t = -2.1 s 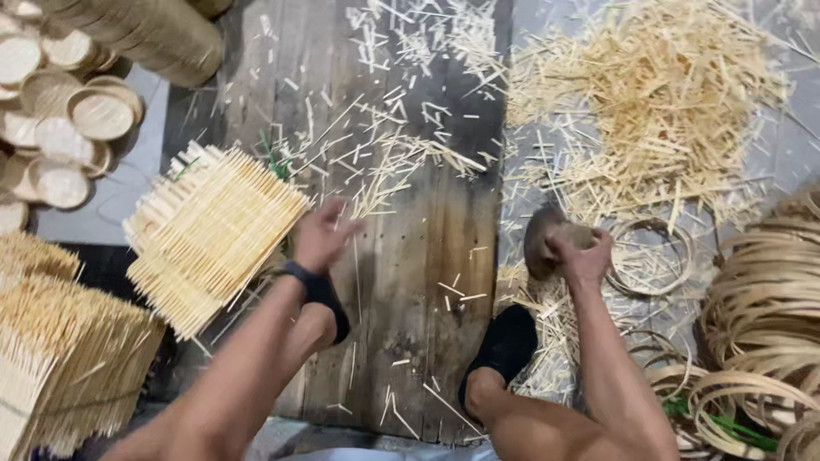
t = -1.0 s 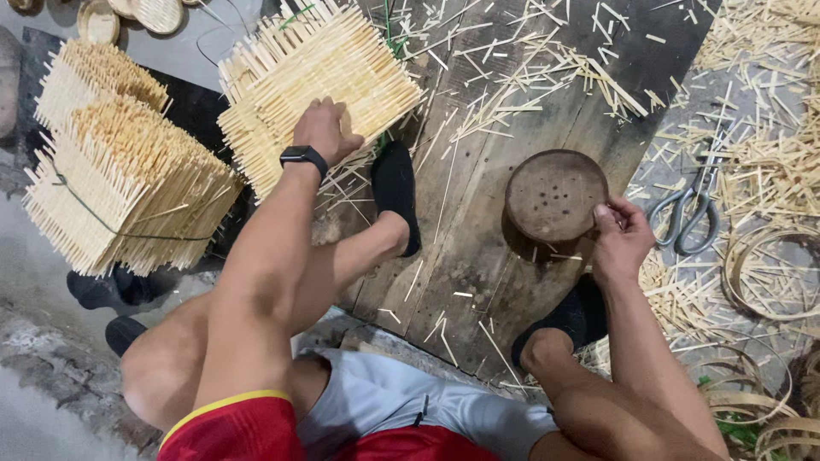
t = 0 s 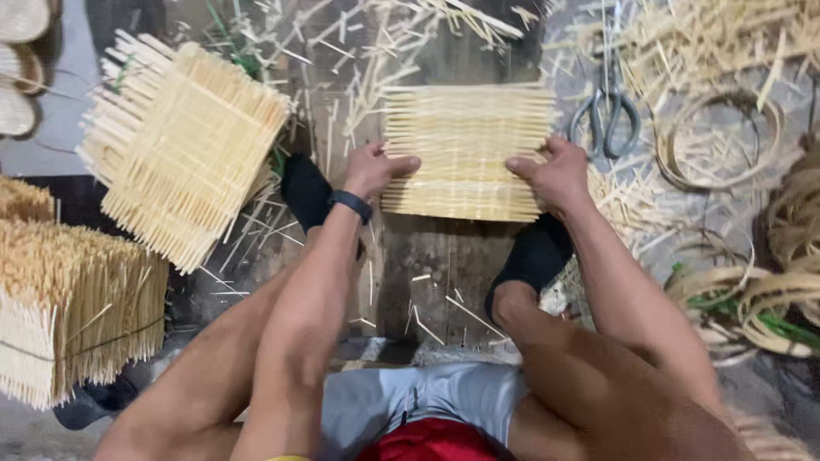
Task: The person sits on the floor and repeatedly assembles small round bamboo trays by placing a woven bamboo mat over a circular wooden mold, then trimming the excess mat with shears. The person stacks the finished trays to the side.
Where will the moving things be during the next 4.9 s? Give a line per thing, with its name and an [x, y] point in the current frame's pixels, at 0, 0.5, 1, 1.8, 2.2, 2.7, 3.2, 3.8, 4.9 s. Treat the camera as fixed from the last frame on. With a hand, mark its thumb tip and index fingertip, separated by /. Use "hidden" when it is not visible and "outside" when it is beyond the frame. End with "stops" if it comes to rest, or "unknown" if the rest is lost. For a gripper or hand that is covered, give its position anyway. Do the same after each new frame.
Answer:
woven bamboo mat: [466, 152] [471, 157] [471, 157] [471, 157] [471, 157] [471, 157] [471, 157] [465, 151] [487, 140]
thin bamboo ring: [720, 140] [739, 140] [681, 177] [518, 281] [462, 123] [478, 190] [466, 167] [466, 155] [485, 158]
left hand: [414, 159]/[405, 147] [367, 138]/[333, 117] [466, 95]/[471, 101] [439, 149]/[457, 216] [360, 125]/[409, 124] [426, 132]/[407, 162] [407, 145]/[403, 138] [417, 152]/[407, 144] [471, 107]/[475, 95]
right hand: [509, 162]/[516, 147] [699, 184]/[717, 171] [686, 237]/[657, 219] [473, 215]/[474, 215] [577, 123]/[549, 138] [540, 139]/[565, 174] [515, 158]/[525, 148] [512, 149]/[521, 143] [447, 202]/[449, 150]

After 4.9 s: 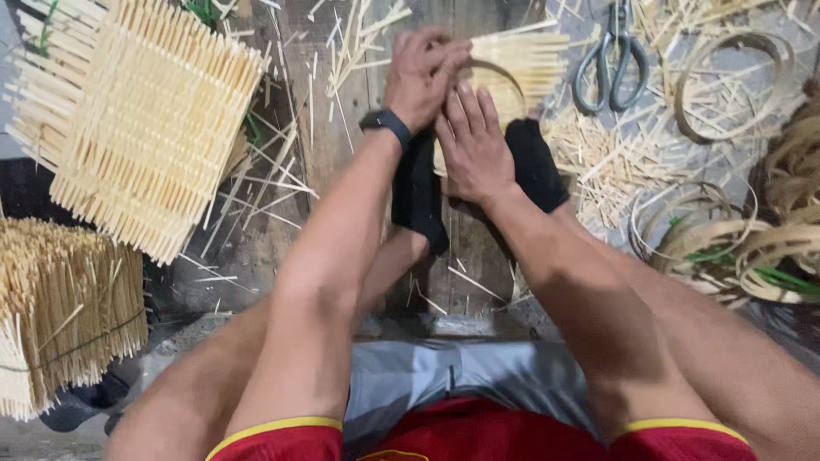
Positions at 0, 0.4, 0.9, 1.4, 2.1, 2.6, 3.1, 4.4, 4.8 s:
round wooden mold with block handle: hidden hidden hidden hidden [440, 115] [468, 107] [468, 106] [482, 96] [487, 97]
woven bamboo mat: [480, 92] [462, 113] [459, 107] [462, 117] [444, 113] [469, 108] [469, 108] [480, 92] [481, 100]
thin bamboo ring: [477, 113] [462, 112] [460, 105] [463, 117] [439, 116] [466, 109] [467, 108] [482, 96] [486, 98]
metal shears: [614, 44] [614, 44] [614, 44] [614, 44] [585, 60] [593, 80] [548, 126] [561, 99] [564, 97]
left hand: [463, 53]/[466, 39] [458, 41]/[460, 40] [457, 33]/[448, 53] [465, 57]/[461, 62] [468, 134]/[404, 86] [481, 149]/[463, 62] [489, 137]/[456, 73] [487, 137]/[492, 59] [492, 141]/[505, 74]
right hand: [437, 165]/[439, 105] [466, 90]/[473, 61] [480, 27]/[480, 64] [551, 34]/[540, 45] [561, 120]/[601, 95] [569, 125]/[570, 123] [532, 160]/[533, 166] [569, 120]/[591, 107] [569, 118]/[596, 109]

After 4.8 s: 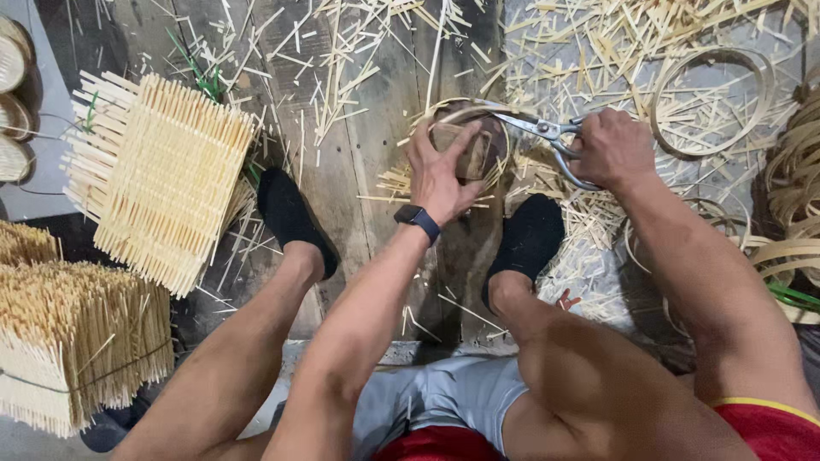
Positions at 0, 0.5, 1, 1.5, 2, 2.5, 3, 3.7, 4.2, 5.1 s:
round wooden mold with block handle: [463, 145] [452, 146] [446, 142] [459, 148] [462, 151] [457, 148] [457, 149] [465, 158] [461, 169] [469, 173]
woven bamboo mat: [459, 147] [446, 142] [442, 136] [459, 140] [462, 147] [457, 146] [457, 146] hidden hidden hidden
thin bamboo ring: [461, 146] [452, 146] [445, 142] [459, 148] [461, 151] [457, 148] [457, 149] [464, 158] [461, 168] [469, 173]
metal shears: [551, 133] [551, 128] [539, 130] [535, 132] [536, 135] [531, 134] [580, 164] [537, 142] [596, 100] [592, 104]
left hand: [474, 183]/[475, 124] [471, 178]/[450, 112] [478, 169]/[434, 115] [463, 179]/[450, 117] [453, 187]/[472, 124] [472, 191]/[477, 136] [479, 180]/[473, 130] [459, 209]/[487, 163] [454, 121]/[446, 118] [431, 168]/[423, 161]
right hand: [560, 152]/[588, 140] [555, 159]/[600, 130] [558, 145]/[577, 131] [556, 147]/[583, 138] [558, 142]/[585, 143] [545, 157]/[577, 136] [573, 177]/[601, 175] [551, 164]/[580, 140] [557, 156]/[583, 128] [506, 174]/[507, 175]

